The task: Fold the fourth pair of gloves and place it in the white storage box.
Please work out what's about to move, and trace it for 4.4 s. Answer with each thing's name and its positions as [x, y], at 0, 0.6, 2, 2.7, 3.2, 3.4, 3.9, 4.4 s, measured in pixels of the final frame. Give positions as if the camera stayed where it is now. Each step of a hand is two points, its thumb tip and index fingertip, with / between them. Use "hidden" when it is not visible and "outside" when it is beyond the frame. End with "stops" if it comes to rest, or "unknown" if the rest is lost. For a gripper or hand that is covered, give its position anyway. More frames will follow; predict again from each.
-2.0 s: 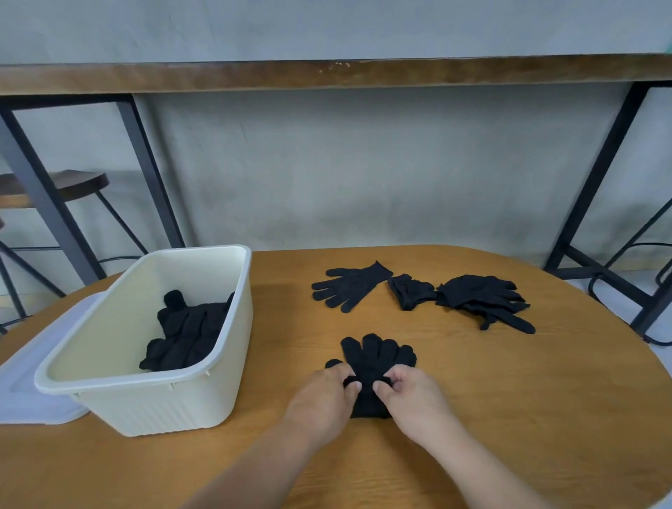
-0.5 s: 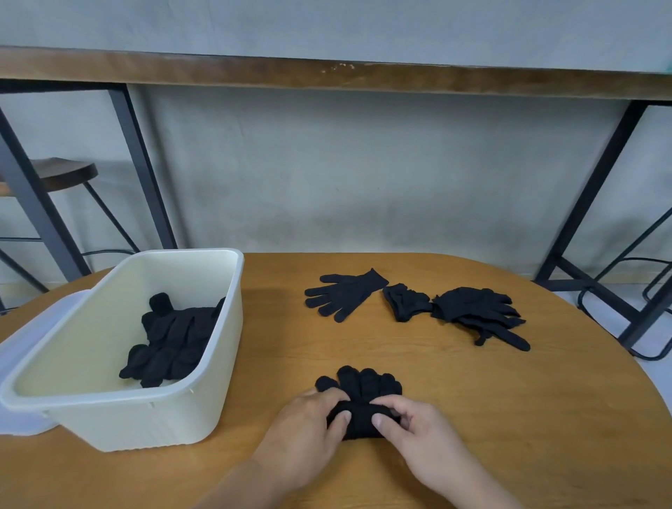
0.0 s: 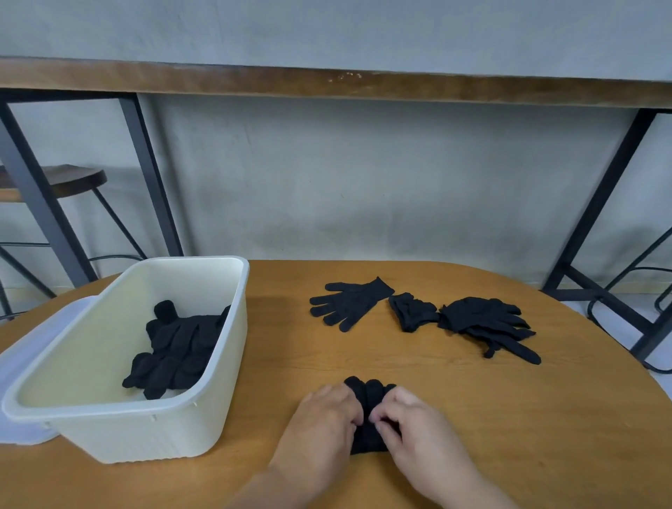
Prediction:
pair of black gloves: [368, 418] [364, 405] [135, 333] [172, 369] [176, 370] [176, 366] [176, 350] [176, 350]
left hand: [356, 409]/[367, 410] [359, 396]/[361, 393] [124, 327]/[145, 309] [152, 373]/[155, 365] [156, 361]/[155, 362] [150, 367]/[152, 367] [144, 362]/[144, 359] [184, 266]/[171, 270]
right hand: [374, 420]/[366, 424] [369, 400]/[362, 401] [140, 338]/[153, 330] [176, 375]/[182, 363] [183, 366]/[184, 357] [190, 363]/[195, 367] [184, 348]/[192, 355] [195, 258]/[205, 272]

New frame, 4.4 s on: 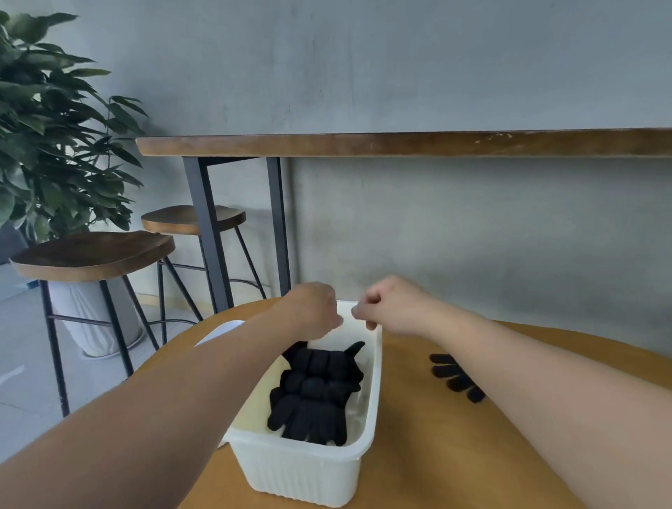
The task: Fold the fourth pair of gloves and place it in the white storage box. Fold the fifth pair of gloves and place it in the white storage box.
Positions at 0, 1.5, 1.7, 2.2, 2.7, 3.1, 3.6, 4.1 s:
black knit glove: [458, 376] [474, 375] [484, 370] [512, 365] [482, 445] [491, 462] stops
black knit glove: [563, 394] [563, 394] [563, 394] [563, 394] [563, 394] [563, 394] [561, 388] [603, 343]
left hand: [341, 314]/[327, 316] [494, 338]/[495, 318] [508, 324]/[512, 324] [509, 349]/[514, 344] outside [534, 408]/[529, 420] [546, 379]/[549, 346] [589, 361]/[585, 342]
right hand: [354, 309]/[361, 324] [514, 344]/[513, 348] [516, 328]/[517, 326] [528, 348]/[510, 341] outside/[505, 506] [562, 404]/[564, 407] [567, 365]/[577, 381] [624, 297]/[585, 295]

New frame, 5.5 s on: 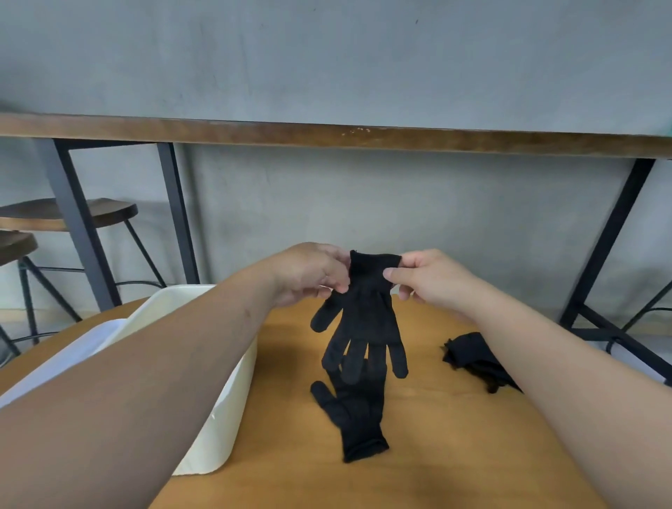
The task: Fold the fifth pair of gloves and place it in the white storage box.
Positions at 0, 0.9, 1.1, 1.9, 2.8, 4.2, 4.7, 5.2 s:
black knit glove: [366, 310] [354, 361] [352, 386] [355, 393] [361, 398] [367, 402] [383, 398] [375, 402]
left hand: [347, 285]/[356, 276] [344, 350]/[357, 344] [346, 429]/[356, 422] [354, 431]/[349, 401] [350, 435]/[340, 378] [348, 407]/[347, 383] [374, 391]/[380, 368] [385, 370]/[392, 351]
right hand: [384, 270]/[394, 285] [361, 354]/[351, 351] [360, 422]/[351, 416] [354, 430]/[346, 422] [355, 428]/[341, 410] [355, 433]/[351, 448] [361, 432]/[358, 447] [363, 432]/[348, 431]

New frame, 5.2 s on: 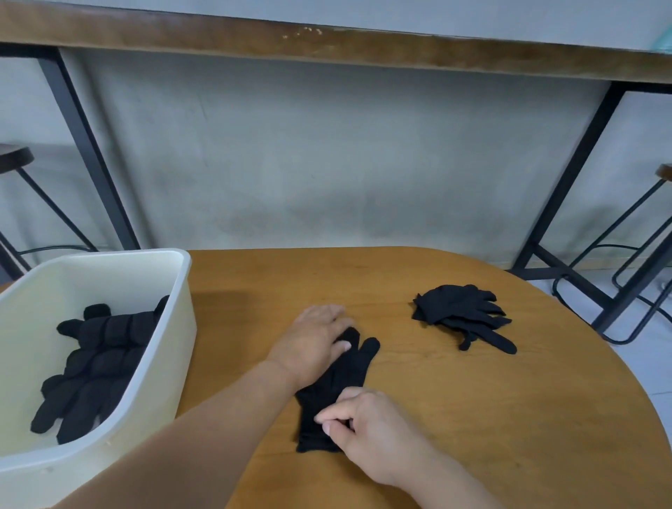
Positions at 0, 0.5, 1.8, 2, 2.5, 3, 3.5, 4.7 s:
black knit glove: [334, 385] [334, 385] [325, 391] [322, 402] [330, 400] [332, 401] [334, 415] [328, 419]
black knit glove: [338, 379] [336, 381] [322, 394] [318, 405] [327, 403] [330, 402] [332, 416] [327, 423]
left hand: [350, 337]/[357, 315] [330, 400]/[333, 377] [322, 437]/[323, 412] [331, 471]/[333, 439] [321, 400]/[320, 398] [323, 404]/[324, 406] [327, 430]/[331, 421] [322, 412]/[330, 401]
right hand: [324, 416]/[308, 415] [377, 337]/[371, 333] [342, 430]/[320, 412] [334, 451]/[323, 448] [337, 401]/[336, 399] [337, 409]/[337, 418] [340, 436]/[328, 426] [336, 419]/[328, 418]

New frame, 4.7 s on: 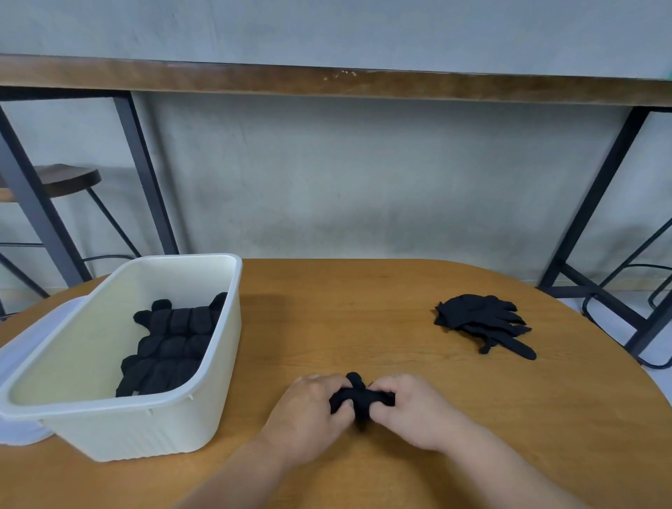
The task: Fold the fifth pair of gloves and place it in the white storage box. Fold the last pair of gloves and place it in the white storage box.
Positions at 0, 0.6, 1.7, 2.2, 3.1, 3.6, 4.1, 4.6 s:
black knit glove: [360, 400] [356, 383] [138, 336] [150, 393] stops
black knit glove: [360, 400] [356, 383] [138, 336] [150, 393] stops
left hand: [354, 395]/[360, 388] [357, 387]/[357, 374] [131, 329]/[154, 313] [139, 393]/[140, 377] [135, 368]/[121, 368] [240, 260]/[228, 263] [431, 316]/[426, 319] [423, 307]/[429, 305]
right hand: [366, 402]/[359, 403] [364, 371]/[354, 362] [152, 328]/[168, 331] [159, 395]/[178, 384] [174, 341]/[179, 343] [272, 258]/[276, 270] [450, 315]/[449, 323] [457, 312]/[456, 317]

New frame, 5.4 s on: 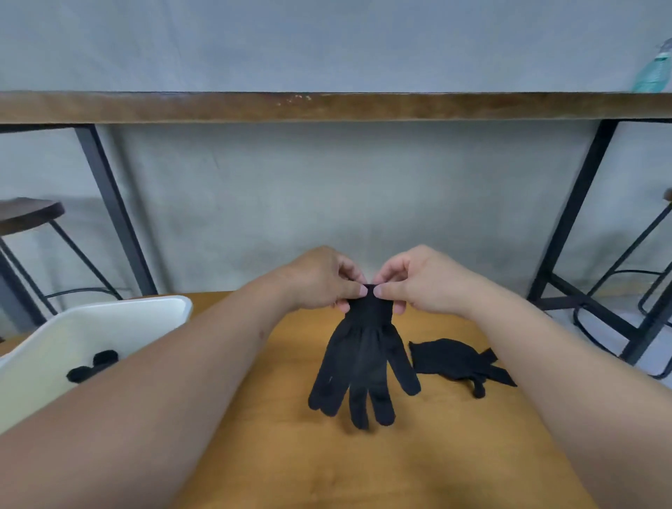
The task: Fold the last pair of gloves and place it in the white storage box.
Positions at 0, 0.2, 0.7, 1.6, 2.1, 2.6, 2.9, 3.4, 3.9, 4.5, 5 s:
black knit glove: [364, 352] [333, 312] [317, 396] [320, 420] stops
black knit glove: [455, 361] [455, 361] [455, 361] [454, 355] [373, 334] [329, 320] [327, 342] [298, 337] [305, 393] [306, 410] [306, 417]
left hand: [364, 289]/[366, 291] [332, 271]/[337, 274] [316, 428]/[322, 427] [373, 362]/[375, 355] [378, 286]/[366, 297] [334, 271]/[332, 267] [330, 270]/[333, 278] [316, 285]/[320, 287] [310, 428]/[318, 421] [316, 450]/[319, 412] [319, 456]/[315, 450]
right hand: [373, 288]/[372, 288] [347, 274]/[345, 278] [321, 431]/[321, 434] [416, 350]/[418, 363] [388, 281]/[388, 291] [352, 274]/[352, 282] [334, 289]/[329, 292] [340, 282]/[339, 286] [332, 417]/[322, 409] [316, 440]/[309, 426] [322, 454]/[313, 445]

